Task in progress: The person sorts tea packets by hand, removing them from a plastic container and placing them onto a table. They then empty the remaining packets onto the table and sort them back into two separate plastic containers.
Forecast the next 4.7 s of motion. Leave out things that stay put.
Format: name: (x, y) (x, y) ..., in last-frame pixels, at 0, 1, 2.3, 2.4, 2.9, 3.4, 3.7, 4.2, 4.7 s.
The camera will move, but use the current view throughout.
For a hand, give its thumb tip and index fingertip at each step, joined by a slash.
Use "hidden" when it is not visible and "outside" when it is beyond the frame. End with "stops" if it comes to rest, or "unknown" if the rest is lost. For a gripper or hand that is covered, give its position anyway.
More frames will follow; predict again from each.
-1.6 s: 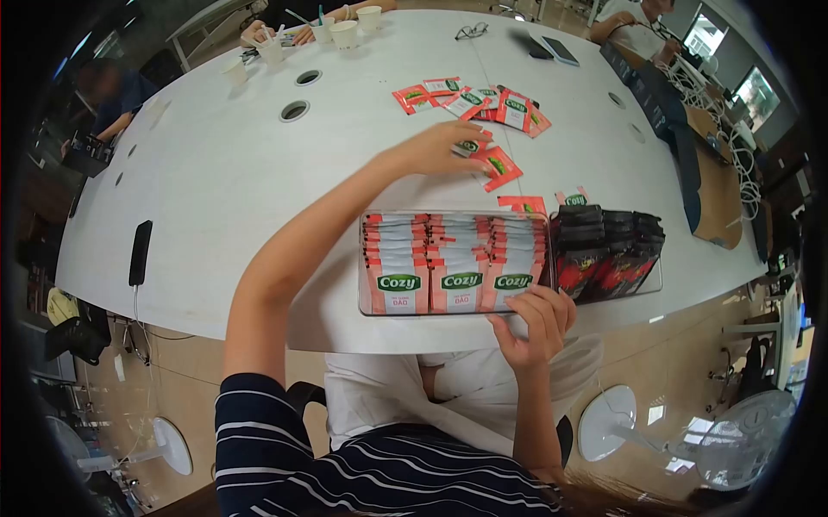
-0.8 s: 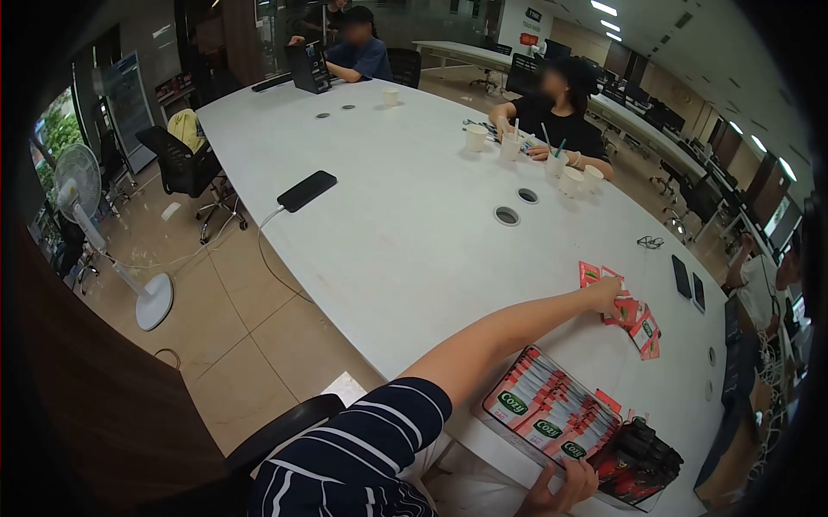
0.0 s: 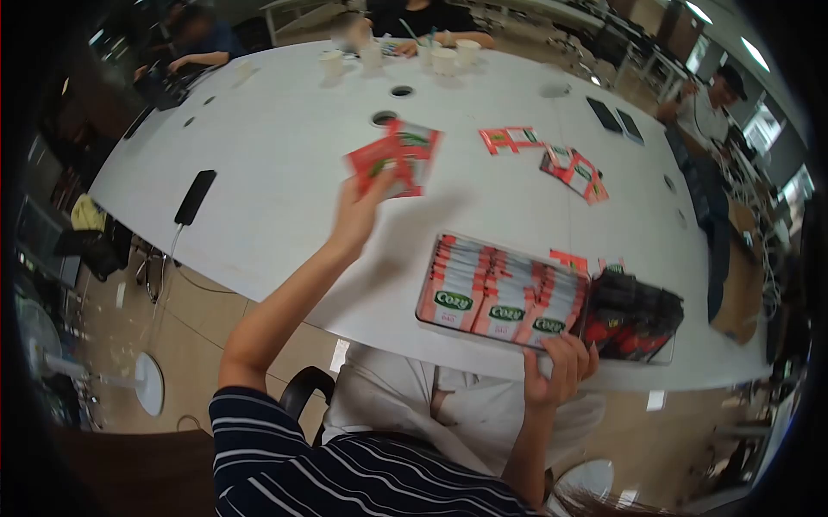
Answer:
red Cozy tea packet: (376, 167) (337, 305) (367, 269) (365, 271) (365, 288) (379, 273) (394, 271) (452, 320) (553, 330)
red Cozy tea packet: (414, 142) (367, 261) (402, 247) (397, 244) (418, 284) (505, 320) stops
red Cozy tea packet: (408, 176) (374, 286) (454, 307) stops
left hand: (390, 172)/(400, 166) (345, 305)/(346, 286) (368, 265)/(359, 238) (366, 267)/(360, 244) (365, 289)/(371, 270) (364, 280)/(354, 261) (368, 291)/(366, 284) (426, 341)/(431, 339) (442, 328)/(443, 288)
right hand: (522, 345)/(544, 342) (534, 360)/(544, 349) (436, 344)/(444, 321) (427, 346)/(438, 317) (435, 294)/(441, 279) (516, 314)/(516, 297) (506, 339)/(513, 330) (486, 332)/(498, 294) (580, 330)/(584, 314)

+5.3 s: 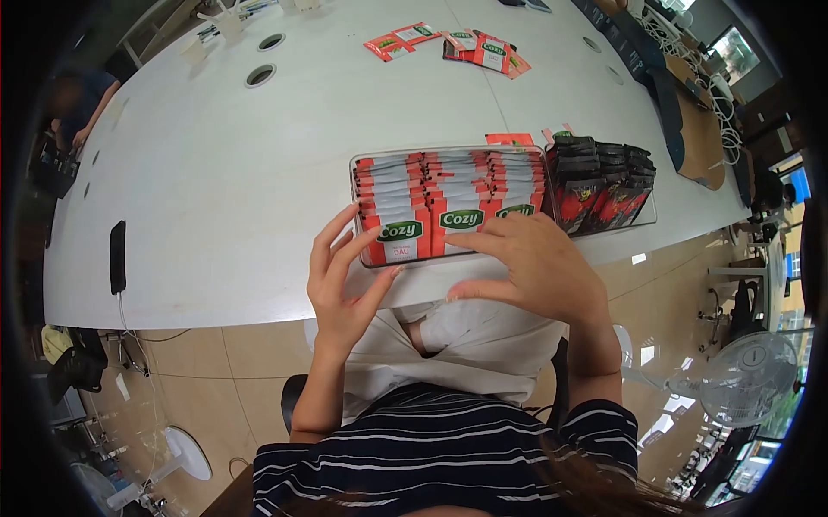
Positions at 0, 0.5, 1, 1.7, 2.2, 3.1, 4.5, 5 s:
pink Cozy tea packet: (558, 134) (558, 134) (558, 134) (558, 134) (558, 134) (558, 134) (577, 124) (546, 39)
pink Cozy tea packet: (462, 40) (462, 40) (462, 40) (470, 38) hidden hidden hidden (550, 63)
pink Cozy tea packet: (517, 66) (517, 66) (517, 66) (517, 66) (517, 66) (519, 65) hidden (549, 55)
left hand: (396, 268)/(376, 227) (390, 265)/(387, 244) (324, 142)/(335, 130) (459, 53)/(469, 43) (493, 53)/(519, 54) (509, 74)/(501, 66) (554, 137)/(572, 132) (515, 56)/(541, 47)
right hand: (460, 293)/(466, 242) (502, 241)/(511, 223) (505, 243)/(531, 234) (501, 251)/(524, 235) (515, 242)/(524, 234) (522, 239)/(525, 231) (521, 237)/(530, 233) (524, 237)/(533, 235)

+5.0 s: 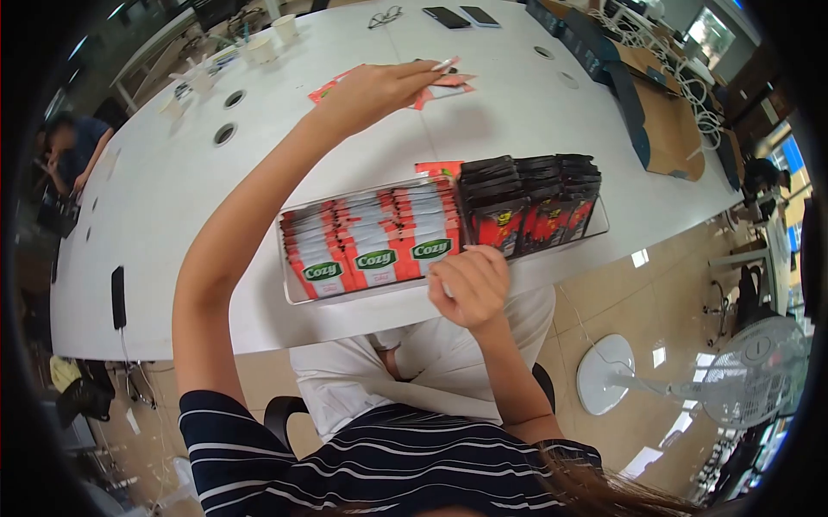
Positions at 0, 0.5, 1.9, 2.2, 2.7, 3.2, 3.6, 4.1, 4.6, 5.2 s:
pink Cozy tea packet: (444, 66) (290, 210) hidden (325, 278) stops
pink Cozy tea packet: (446, 90) hidden (272, 303) (257, 277) (291, 222) (378, 246) (377, 264) stops
pink Cozy tea packet: (450, 81) (318, 267) (288, 286) (251, 298) (218, 279) (245, 276) (257, 272) (269, 266) (300, 252) (428, 255)
left hand: (415, 91)/(438, 75) (277, 261)/(286, 248) (263, 303)/(256, 284) (242, 297)/(234, 283) (204, 299)/(210, 292) (219, 295)/(222, 277) (232, 306)/(236, 287) (262, 295)/(243, 281) (263, 296)/(245, 299) (260, 291)/(248, 284)
right hand: (433, 269)/(438, 267) (309, 197)/(310, 153) (303, 259)/(262, 215) (268, 285)/(255, 278) (295, 242)/(295, 228) (382, 247)/(354, 218) (366, 264)/(303, 208) (366, 273)/(311, 196) (294, 265)/(279, 251) (417, 255)/(362, 192)

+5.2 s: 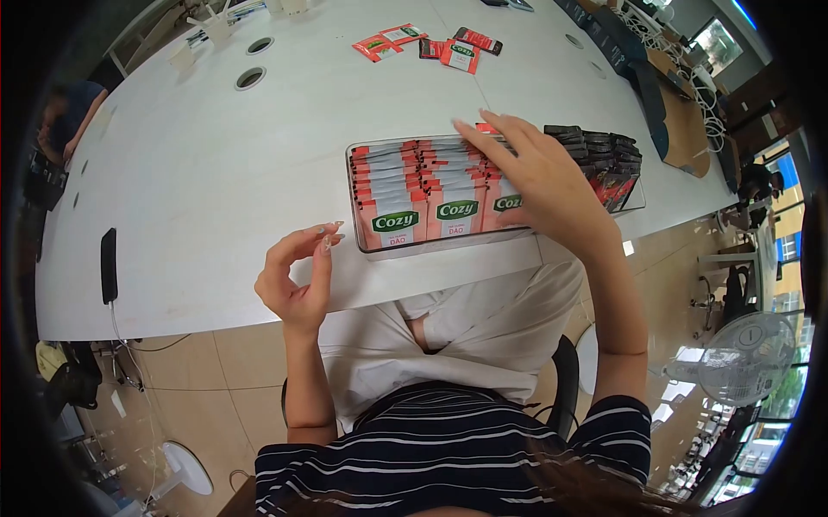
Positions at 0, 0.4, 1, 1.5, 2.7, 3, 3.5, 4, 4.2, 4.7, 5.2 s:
right hand: (502, 207)/(471, 132) (498, 213)/(460, 123) (480, 229)/(480, 192) (466, 246)/(483, 219) (455, 253)/(460, 228) (455, 252)/(463, 225) (453, 252)/(462, 221) (445, 252)/(459, 221) (444, 252)/(458, 226) (449, 249)/(453, 228) (451, 250)/(454, 228)

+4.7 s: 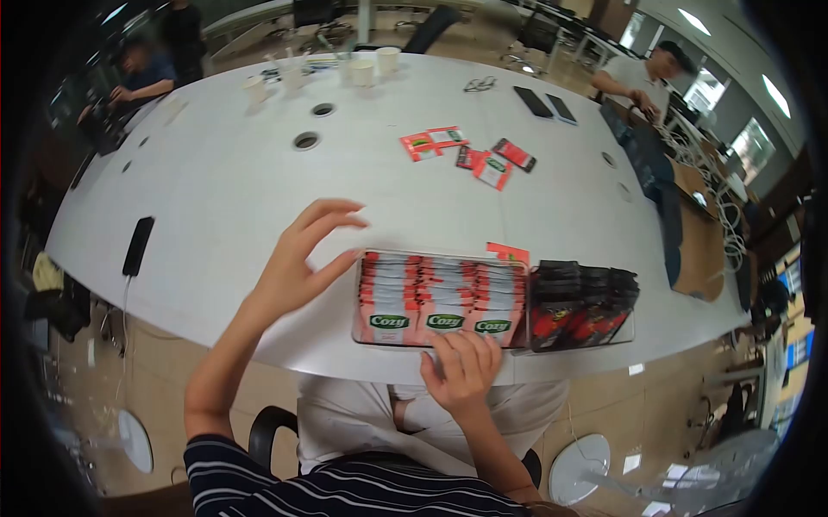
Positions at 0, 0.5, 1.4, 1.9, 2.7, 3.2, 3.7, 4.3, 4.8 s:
red Cozy tea packet: (419, 146) (428, 139) (444, 127) (433, 146) (414, 181) (279, 211) stops
red Cozy tea packet: (446, 136) (449, 136) (464, 120) (505, 171) (452, 194) (315, 210) (392, 321) (443, 306) (392, 329)
red Cozy tea packet: (492, 169) (492, 169) (492, 169) (503, 182) (448, 202) (315, 216) (369, 286) (340, 308) (308, 295)
left hand: (353, 256)/(360, 228) (435, 165)/(439, 137) (443, 134)/(451, 125) (490, 183)/(496, 168) (418, 203)/(441, 190) (294, 231)/(301, 212) (343, 330)/(356, 323) (312, 312)/(308, 311) (298, 308)/(280, 303)
right hand: (426, 352)/(433, 336) (427, 353)/(433, 336) (430, 353)/(433, 334) (431, 355)/(432, 337) (434, 354)/(436, 338) (433, 354)/(436, 336) (379, 334)/(399, 292) (438, 310)/(448, 302) (392, 338)/(397, 316)

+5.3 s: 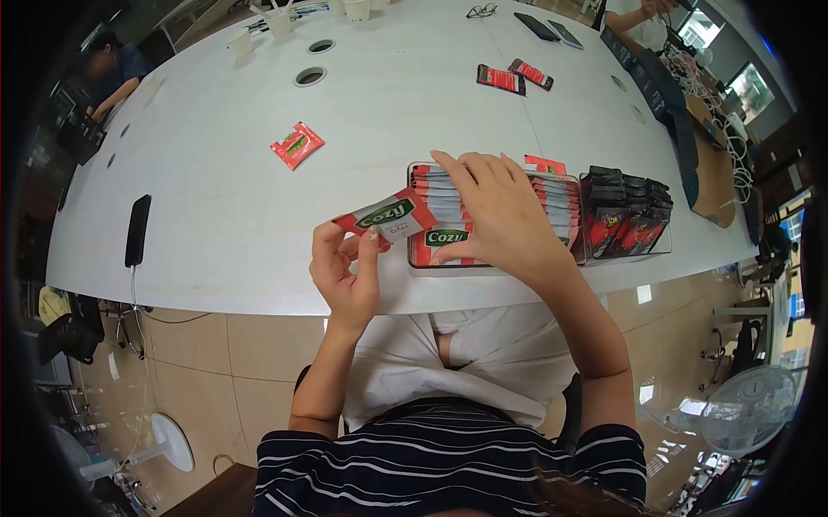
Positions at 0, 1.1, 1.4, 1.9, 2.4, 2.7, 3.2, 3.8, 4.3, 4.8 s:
red Cozy tea packet: (296, 145) (296, 145) (296, 145) (296, 145) (296, 145) (310, 143) (330, 116) (587, 225) (559, 251) (550, 246)
red Cozy tea packet: (386, 217) (506, 234) (503, 249) stops
left hand: (371, 233)/(354, 220) (419, 249)/(416, 219) (439, 228)/(436, 157) (430, 252)/(472, 159) (445, 247)/(468, 152) (322, 146)/(311, 123) (326, 136)/(337, 109) (401, 268)/(396, 234) (391, 264)/(385, 241) (400, 279)/(417, 240)
right hand: (440, 257)/(441, 156) (530, 227)/(534, 206) (511, 253)/(507, 182) (497, 250)/(490, 158) (507, 257)/(496, 160) (540, 245)/(546, 195) (559, 271)/(568, 254) (611, 237)/(624, 231) (554, 252)/(551, 173) (547, 259)/(525, 155)

